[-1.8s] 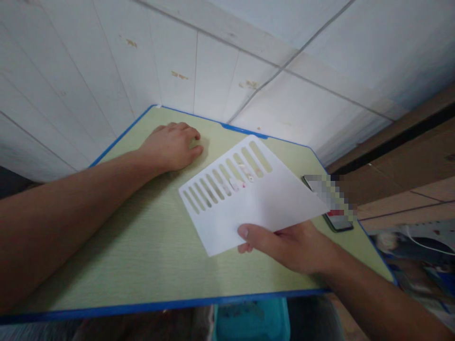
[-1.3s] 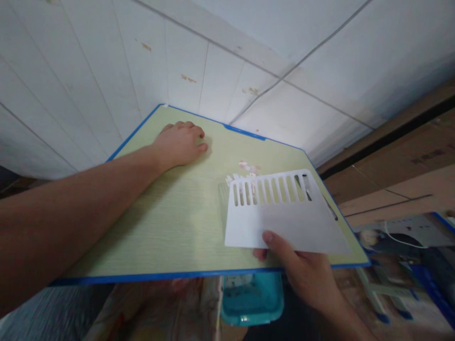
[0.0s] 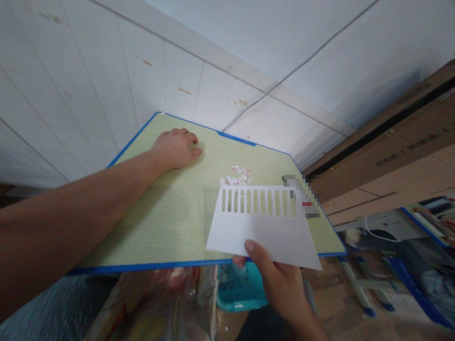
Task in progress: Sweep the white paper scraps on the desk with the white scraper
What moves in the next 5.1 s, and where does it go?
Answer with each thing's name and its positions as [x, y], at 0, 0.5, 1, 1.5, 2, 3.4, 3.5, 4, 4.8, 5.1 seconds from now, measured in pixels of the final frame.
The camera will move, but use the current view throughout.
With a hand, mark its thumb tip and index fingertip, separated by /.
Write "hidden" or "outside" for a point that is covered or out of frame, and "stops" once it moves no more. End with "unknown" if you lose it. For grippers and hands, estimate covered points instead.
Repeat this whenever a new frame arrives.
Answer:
white slotted scraper: [260, 224] [266, 234] [260, 239] [282, 214] [269, 155] [259, 159] [259, 160] [257, 161] [252, 167] [248, 171]
white paper scrap: hidden hidden hidden hidden [223, 181] [226, 185] [226, 186] [225, 189] [231, 205] [233, 215]
right hand: [245, 237]/[240, 263] [251, 245]/[246, 275] [244, 257]/[241, 284] [265, 226]/[265, 250] [259, 165]/[259, 174] [248, 174]/[254, 184] [248, 175]/[253, 185] [245, 176]/[252, 187] [245, 184]/[252, 193] [244, 189]/[250, 194]

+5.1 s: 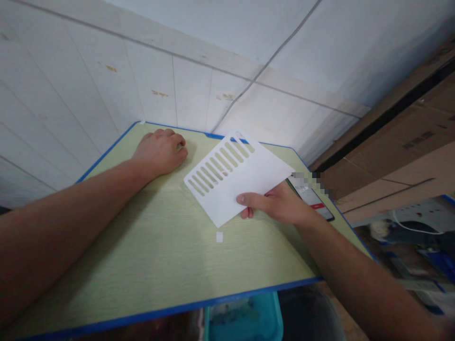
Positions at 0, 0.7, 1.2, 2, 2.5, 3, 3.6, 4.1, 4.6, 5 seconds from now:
white slotted scraper: [235, 179] [228, 196] [226, 216] [230, 216] [254, 157] [238, 166] [228, 178] [221, 197] stops
white paper scrap: [220, 237] [230, 269] [242, 276] hidden hidden hidden hidden hidden hidden hidden
white paper scrap: hidden hidden hidden hidden [210, 203] [204, 209] [206, 240] [217, 257] [219, 261] [224, 259]
right hand: [229, 203]/[240, 207] [232, 223]/[239, 222] [240, 242]/[241, 234] [244, 240]/[242, 232] [238, 177]/[248, 189] [222, 189]/[234, 198] [215, 211]/[232, 212] [223, 228]/[233, 221] [226, 226]/[234, 220] [227, 230]/[236, 222]

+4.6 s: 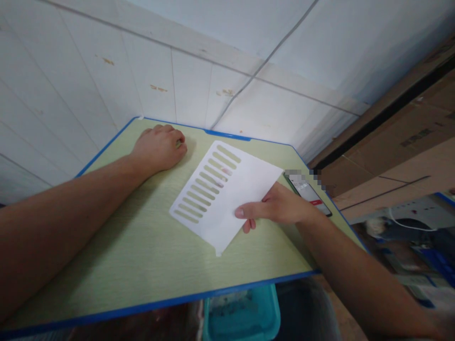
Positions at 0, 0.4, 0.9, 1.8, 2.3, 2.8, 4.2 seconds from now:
white slotted scraper: [225, 194] [224, 193] [223, 200] [225, 220] [222, 229] [225, 185] [229, 177]
white paper scrap: [218, 254] [223, 252] [229, 266] [249, 283] hidden hidden hidden
right hand: [226, 221]/[233, 215] [227, 224]/[235, 217] [229, 229]/[235, 222] [241, 246]/[243, 234] [243, 255]/[246, 242] [228, 213]/[234, 210] [229, 196]/[235, 203]

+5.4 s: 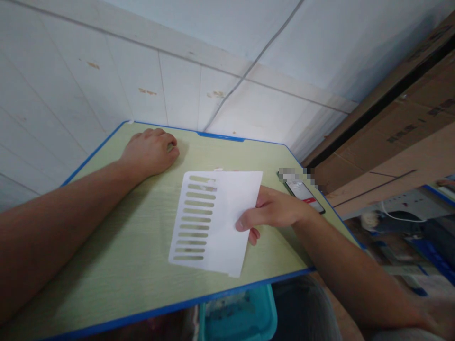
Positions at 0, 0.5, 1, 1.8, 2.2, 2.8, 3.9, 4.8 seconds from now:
white slotted scraper: [215, 220] [214, 216] [211, 228] [244, 153] [237, 156] [236, 158] [239, 160] [233, 166]
white paper scrap: [234, 275] [238, 282] [242, 288] hidden hidden hidden hidden hidden
white paper scrap: hidden hidden hidden [202, 189] [200, 189] [202, 192] [192, 200] [192, 200]
right hand: [233, 233]/[240, 230] [231, 237]/[238, 233] [231, 245]/[236, 240] [231, 175]/[239, 190] [223, 176]/[231, 188] [222, 176]/[231, 187] [233, 180]/[240, 190] [226, 187]/[235, 197]

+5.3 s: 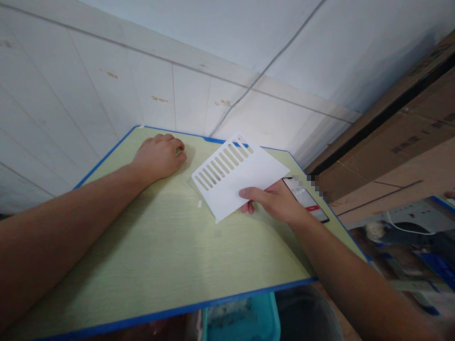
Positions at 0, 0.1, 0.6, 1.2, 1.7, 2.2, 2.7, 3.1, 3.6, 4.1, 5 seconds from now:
white slotted scraper: [237, 176] [247, 165] [250, 166] [231, 187] [223, 212] [221, 219] [219, 225] [218, 231] [251, 166] [233, 171] [229, 185]
right hand: [236, 192]/[244, 202] [241, 184]/[246, 193] [239, 181]/[247, 188] [233, 207]/[239, 210] [233, 227]/[241, 228] [236, 241]/[242, 237] [236, 249]/[241, 241] [239, 254]/[241, 244] [236, 181]/[246, 194] [222, 189]/[231, 196] [226, 204]/[236, 206]

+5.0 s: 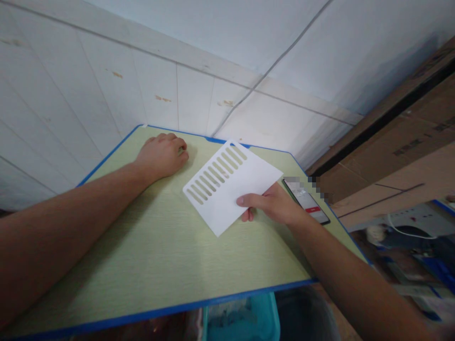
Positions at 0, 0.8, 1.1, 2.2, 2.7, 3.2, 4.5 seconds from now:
white slotted scraper: [230, 185] [231, 188] [233, 190] [230, 209] [225, 231] [224, 213] [290, 185]
white paper scrap: hidden [226, 243] [231, 247] [244, 281] [249, 295] hidden hidden
left hand: [185, 153]/[184, 151] [185, 152]/[184, 151] [185, 152]/[183, 151] [185, 152]/[184, 150] [186, 153]/[185, 150] [185, 152]/[184, 151] [147, 193]/[150, 182]
right hand: [228, 204]/[237, 206] [232, 208]/[240, 208] [236, 209]/[242, 209] [240, 230]/[246, 225] [241, 247]/[244, 237] [236, 233]/[242, 229] [272, 196]/[278, 197]

